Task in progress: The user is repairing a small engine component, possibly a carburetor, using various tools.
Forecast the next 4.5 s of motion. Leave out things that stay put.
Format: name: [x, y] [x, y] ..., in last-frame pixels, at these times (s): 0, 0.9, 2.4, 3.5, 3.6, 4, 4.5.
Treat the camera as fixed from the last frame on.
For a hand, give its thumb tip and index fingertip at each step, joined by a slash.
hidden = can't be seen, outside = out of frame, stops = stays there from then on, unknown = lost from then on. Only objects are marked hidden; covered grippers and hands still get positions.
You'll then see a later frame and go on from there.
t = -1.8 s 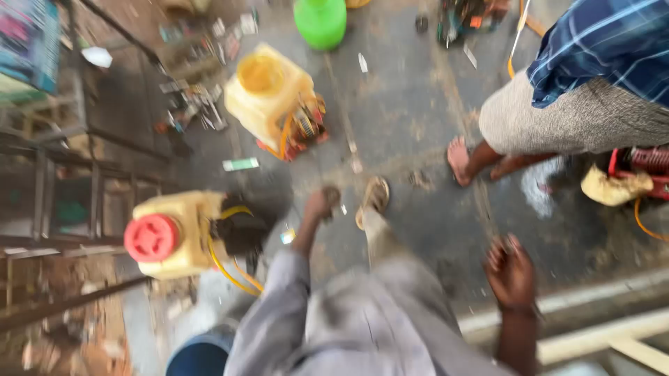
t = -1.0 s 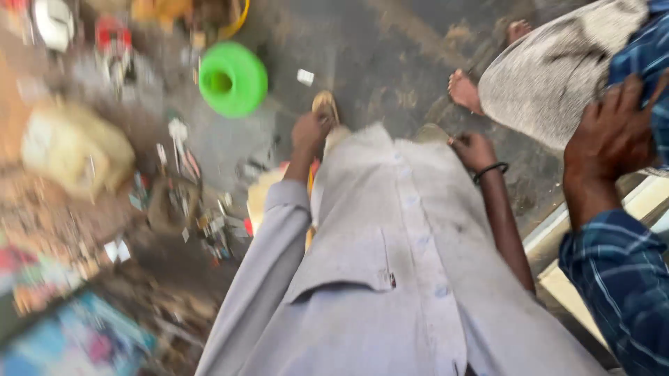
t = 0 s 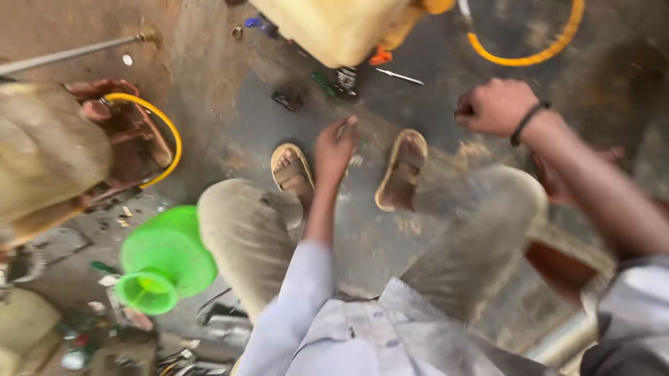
small metal carburetor: [346, 79] [373, 92] [368, 94] stops
multicoloured crumpled rag: [341, 132] [372, 134] stops
left hand: [354, 119]/[357, 123] [358, 75]/[365, 82] [385, 89]/[371, 73] [372, 86]/[373, 78] stops
right hand: [458, 122]/[468, 118] [378, 79]/[398, 77] [390, 84]/[392, 79] [380, 87]/[383, 80] stops

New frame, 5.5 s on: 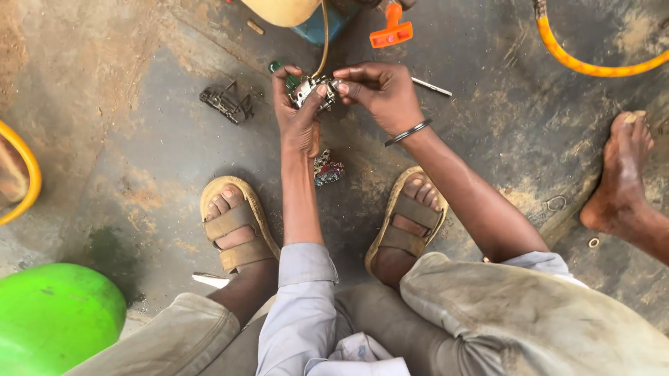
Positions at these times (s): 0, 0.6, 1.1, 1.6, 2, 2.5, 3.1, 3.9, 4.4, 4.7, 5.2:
small metal carburetor: [313, 94] [313, 95] [309, 97] [310, 96] [307, 94] [310, 92] [301, 96] [294, 101] [338, 97] stops
steel screwdriver shaft: [431, 87] [431, 87] [431, 87] [431, 87] [431, 87] [431, 87] [431, 87] [388, 71] [403, 78] [412, 72] [435, 119]
left hand: [322, 87]/[294, 70] [337, 93]/[306, 78] [322, 90]/[295, 76] [318, 89]/[294, 78] [319, 85]/[295, 76] [324, 86]/[299, 76] [304, 91]/[294, 68] [297, 90]/[286, 77] [336, 92]/[324, 71] [343, 92]/[328, 73] [344, 91]/[329, 74]
right hand: [341, 85]/[337, 74] [341, 85]/[342, 84] [340, 89]/[332, 79] [336, 98]/[330, 82] [335, 94]/[333, 83] [338, 88]/[339, 79] [366, 75]/[365, 56] [387, 87]/[392, 79] [433, 57]/[444, 49] [439, 55]/[452, 50] [425, 77]/[418, 69]

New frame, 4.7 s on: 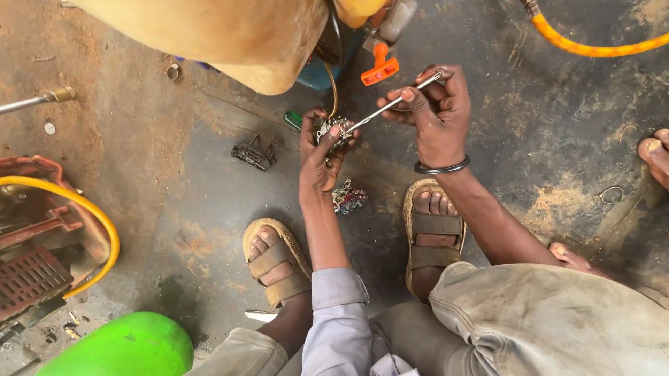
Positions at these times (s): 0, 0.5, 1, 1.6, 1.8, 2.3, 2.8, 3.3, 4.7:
steel screwdriver shaft: [391, 103] [426, 139] [401, 179] [398, 122] [407, 111] [390, 104] [391, 103] [383, 103] [384, 95]
right hand: [407, 87]/[421, 80] [407, 105]/[401, 98] [387, 184]/[359, 162] [377, 128]/[372, 123] [394, 106]/[391, 81] [377, 101]/[409, 60] [379, 102]/[395, 82] [367, 111]/[372, 75] [371, 97]/[377, 84]

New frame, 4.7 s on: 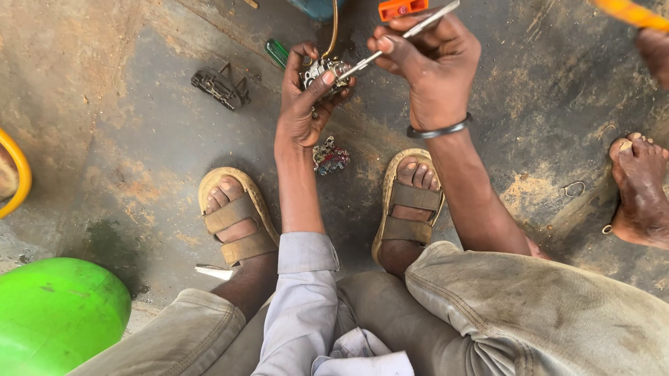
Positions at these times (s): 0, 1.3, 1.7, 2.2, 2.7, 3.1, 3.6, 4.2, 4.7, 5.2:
small metal carburetor: [326, 76] [325, 76] [322, 72] [261, 81] [299, 84] [318, 80] [318, 75] [328, 75] [327, 72] [324, 80]
steel screwdriver shaft: [398, 40] [398, 40] [428, 28] [284, 57] [357, 56] [353, 74] [351, 105] [355, 99] [343, 97] [359, 100]
green screwdriver handle: [277, 52] [277, 52] [277, 52] [280, 69] [316, 68] [338, 94] [332, 89] [335, 85] [290, 42] [351, 44]
left hand: [333, 74]/[314, 54] [333, 73]/[315, 49] [330, 72]/[312, 48] [263, 73]/[232, 36] [298, 75]/[300, 59] [311, 70]/[327, 52] [308, 63]/[313, 49] [330, 67]/[326, 44] [331, 67]/[329, 48] [327, 74]/[326, 47]
right hand: [385, 39]/[395, 23] [375, 43]/[369, 29] [413, 11]/[405, 17] [292, 88]/[300, 59] [343, 83]/[351, 81] [348, 90]/[356, 90] [369, 122]/[363, 107] [366, 110]/[356, 90] [342, 92]/[351, 49] [350, 80]/[342, 71]

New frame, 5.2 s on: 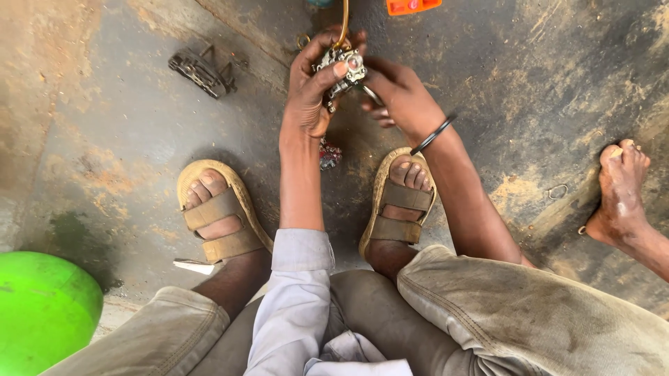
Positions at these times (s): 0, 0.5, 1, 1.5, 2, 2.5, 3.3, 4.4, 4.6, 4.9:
small metal carburetor: [341, 71] [312, 63] [316, 66] [315, 67] [315, 68] [314, 68] [286, 82] [311, 69] stops
steel screwdriver shaft: [371, 95] [422, 92] [371, 45] [370, 48] [371, 49] [369, 49] [352, 78] stops
green screwdriver handle: [391, 39] [489, 54] [471, 20] [466, 27] [467, 29] [466, 33] [426, 90] [418, 100] [410, 105] [413, 119]
left hand: [346, 65]/[345, 35] [327, 60]/[311, 35] [339, 74]/[315, 43] [332, 78]/[312, 47] [330, 76]/[311, 46] [331, 76]/[310, 43] [290, 31]/[291, 30] [303, 7]/[299, 43] stops
right hand: [366, 73]/[354, 61] [453, 73]/[473, 49] [429, 38]/outside [428, 38]/[525, 11] [423, 42]/[521, 13] [424, 46]/[499, 13] [385, 95]/[400, 87] [381, 100]/[393, 97] [381, 111]/[384, 110] [393, 91]/[382, 122]

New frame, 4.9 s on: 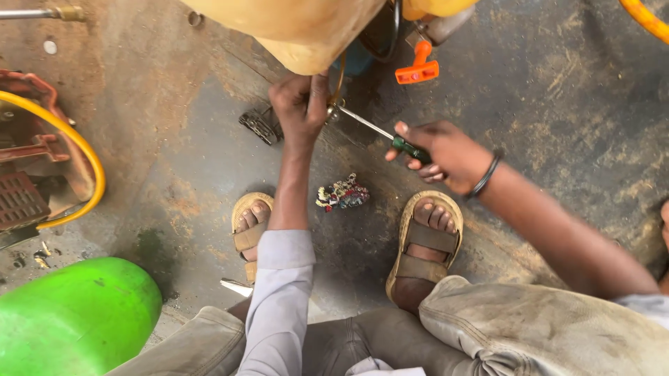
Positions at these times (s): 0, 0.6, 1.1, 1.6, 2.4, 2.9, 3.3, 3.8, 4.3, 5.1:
small metal carburetor: [331, 111] [336, 113] [333, 111] [339, 119] [362, 120] [356, 131] [351, 140] [360, 124] [344, 113] [337, 120]
steel screwdriver shaft: [366, 122] [369, 124] [363, 120] [369, 124] [381, 133] [382, 134] [390, 129] [384, 135] [369, 122] [359, 125]
green screwdriver handle: [412, 150] [421, 154] [404, 146] [414, 147] [429, 160] [425, 148] [421, 146] [417, 144] [408, 136] hidden
left hand: [323, 65]/[322, 89] [327, 68]/[323, 93] [318, 68]/[323, 90] [330, 72]/[335, 95] [358, 88]/[355, 109] [366, 97]/[364, 103] [354, 110]/[352, 117] [358, 97]/[355, 110] [350, 79]/[347, 95] [340, 84]/[339, 100]
right hand: [401, 129]/[393, 157] [404, 130]/[389, 133] [383, 140]/[386, 134] [398, 135]/[389, 131] [409, 148]/[409, 130] [418, 141]/[404, 120] [424, 127]/[418, 121] [407, 155]/[407, 126] [394, 153]/[396, 127] [387, 141]/[384, 119]

